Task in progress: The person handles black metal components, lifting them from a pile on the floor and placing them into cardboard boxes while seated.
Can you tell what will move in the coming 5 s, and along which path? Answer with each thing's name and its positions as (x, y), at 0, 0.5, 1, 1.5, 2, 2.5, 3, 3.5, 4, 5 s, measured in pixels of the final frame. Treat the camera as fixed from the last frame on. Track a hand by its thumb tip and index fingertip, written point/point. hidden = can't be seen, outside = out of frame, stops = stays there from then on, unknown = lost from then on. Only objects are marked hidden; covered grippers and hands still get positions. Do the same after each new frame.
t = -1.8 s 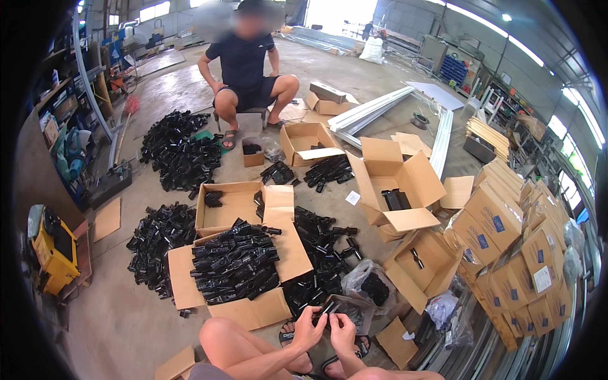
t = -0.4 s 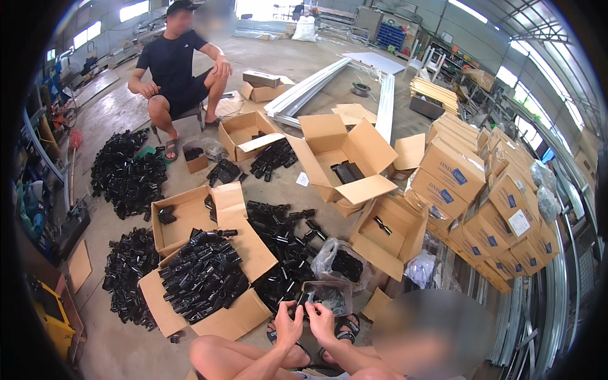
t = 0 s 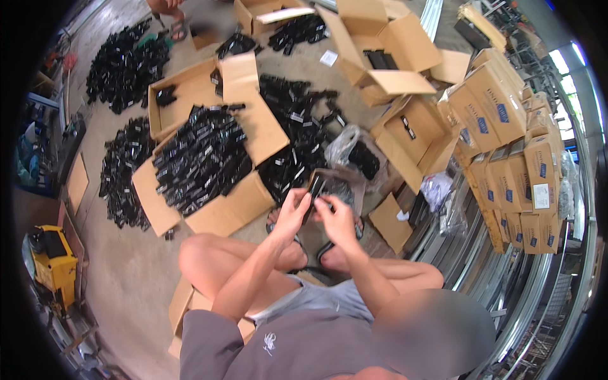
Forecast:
black metal pipe joint: (313, 194) (328, 200) (324, 198) (323, 199) (317, 203) (319, 205) (316, 200) (311, 206) (310, 206) (302, 210)
left hand: (310, 195)/(310, 191) (320, 213)/(329, 211) (323, 219)/(328, 210) (324, 223)/(324, 210) (306, 221)/(303, 205) (310, 220)/(306, 201) (306, 218)/(301, 196) (307, 223)/(301, 202) (306, 222)/(301, 202) (309, 218)/(300, 204)
right hand: (319, 202)/(320, 200) (341, 196)/(338, 193) (337, 200)/(344, 183) (334, 200)/(336, 187) (365, 161)/(367, 159) (355, 154)/(358, 153) (351, 156)/(353, 155) (314, 210)/(313, 205) (313, 213)/(311, 209) (314, 213)/(312, 200)

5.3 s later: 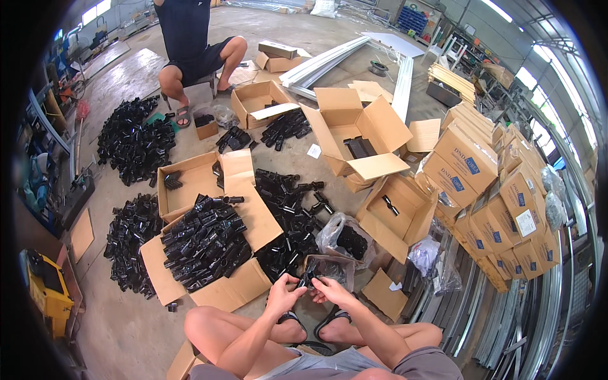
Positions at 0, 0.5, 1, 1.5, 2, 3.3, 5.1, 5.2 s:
black metal pipe joint: (307, 277) (313, 281) (311, 282) (313, 287) (303, 272) (305, 273) (294, 266) (293, 265)
left hand: (304, 288)/(297, 283) (306, 284)/(304, 286) (304, 284)/(303, 286) (307, 287)/(304, 288) (296, 276)/(299, 277) stops
right hand: (314, 277)/(314, 282) (316, 276)/(318, 285) (315, 278)/(318, 286) (313, 277)/(319, 288) (321, 269)/(325, 272) (313, 282)/(319, 281) (300, 275)/(302, 272) (301, 275)/(302, 272)

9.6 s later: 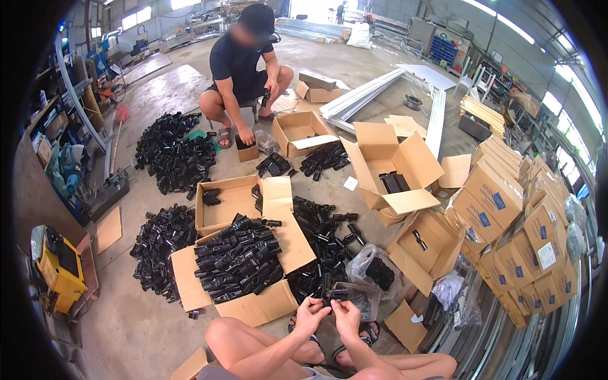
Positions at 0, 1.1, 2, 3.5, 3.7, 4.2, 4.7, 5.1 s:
black metal pipe joint: (330, 294) (307, 310) (346, 318) hidden hidden hidden hidden hidden
left hand: (329, 309)/(321, 303) (308, 298)/(300, 297) (338, 320)/(336, 317) (329, 315)/(332, 319) (340, 321)/(343, 324) (368, 330)/(368, 328) (366, 318)/(362, 315) (367, 317)/(362, 314)
right hand: (333, 304)/(334, 303) (291, 371)/(292, 363) (353, 310)/(349, 320) (419, 243)/(419, 240) (421, 215)/(421, 211) (392, 173)/(392, 168) (398, 179)/(389, 171) (400, 186)/(394, 173)

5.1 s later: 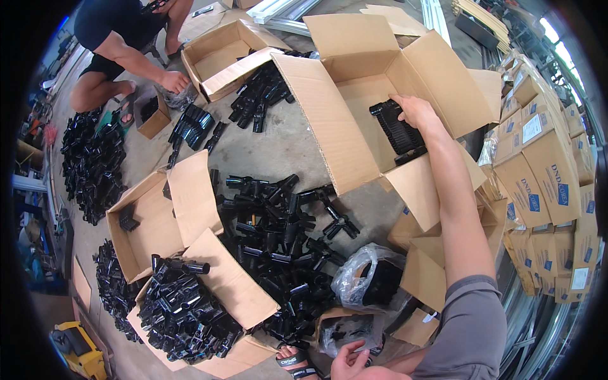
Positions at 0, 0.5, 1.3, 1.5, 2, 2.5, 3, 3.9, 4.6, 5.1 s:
long stack of black metal joint halves: (401, 128) (402, 128) (397, 124) (386, 109) (380, 114) (379, 120) (380, 121) (471, 132) (428, 231) (431, 237)
small cluster of black metal joint halves: hidden hidden (389, 101) (384, 88) (387, 92) stops
left hand: (367, 350)/(361, 341) (379, 357)/(367, 342) (378, 359)/(365, 343) (379, 360)/(365, 343) (379, 360)/(366, 343) (378, 361)/(364, 344) (378, 366)/(367, 349) (385, 376)/(379, 362) outside outside/(336, 377)
right hand: (407, 119)/(393, 95) (421, 147)/(397, 99) (417, 142)/(401, 108) (397, 130)/(400, 104) (380, 136)/(397, 104) (378, 144)/(393, 110) (378, 147)/(397, 120) (460, 152)/(490, 129) (424, 244)/(435, 224) (429, 222)/(437, 215)

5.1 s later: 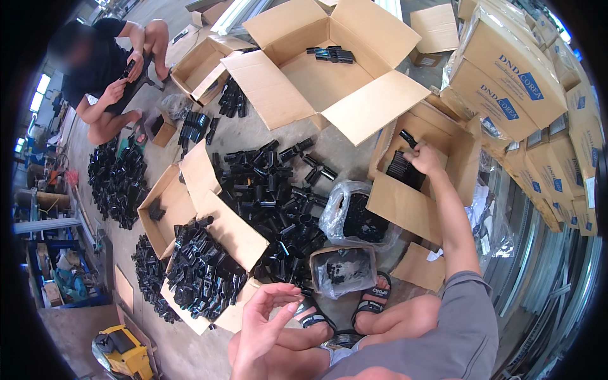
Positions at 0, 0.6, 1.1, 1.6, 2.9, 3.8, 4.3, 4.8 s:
short stack of black angled joint halves: (156, 209) (156, 209) (156, 209) (156, 209) (156, 209) (175, 210) (187, 175) (351, 161)
black T-shaped joint half: hidden hidden (175, 188) (180, 182) (174, 200) hidden hidden hidden
left hand: (295, 306)/(290, 289) (289, 308)/(291, 290) (168, 231)/(161, 234) (199, 194)/(185, 183) (175, 206)/(173, 207) (179, 213)/(167, 205) (193, 189)/(187, 169) (347, 176)/(341, 154)
right hand: (405, 158)/(415, 152) (411, 153)/(418, 153) (412, 159)/(420, 153) (412, 171)/(418, 170) (417, 176)/(423, 178) (419, 181)/(425, 180) (406, 178)/(407, 183) (391, 181)/(394, 186)

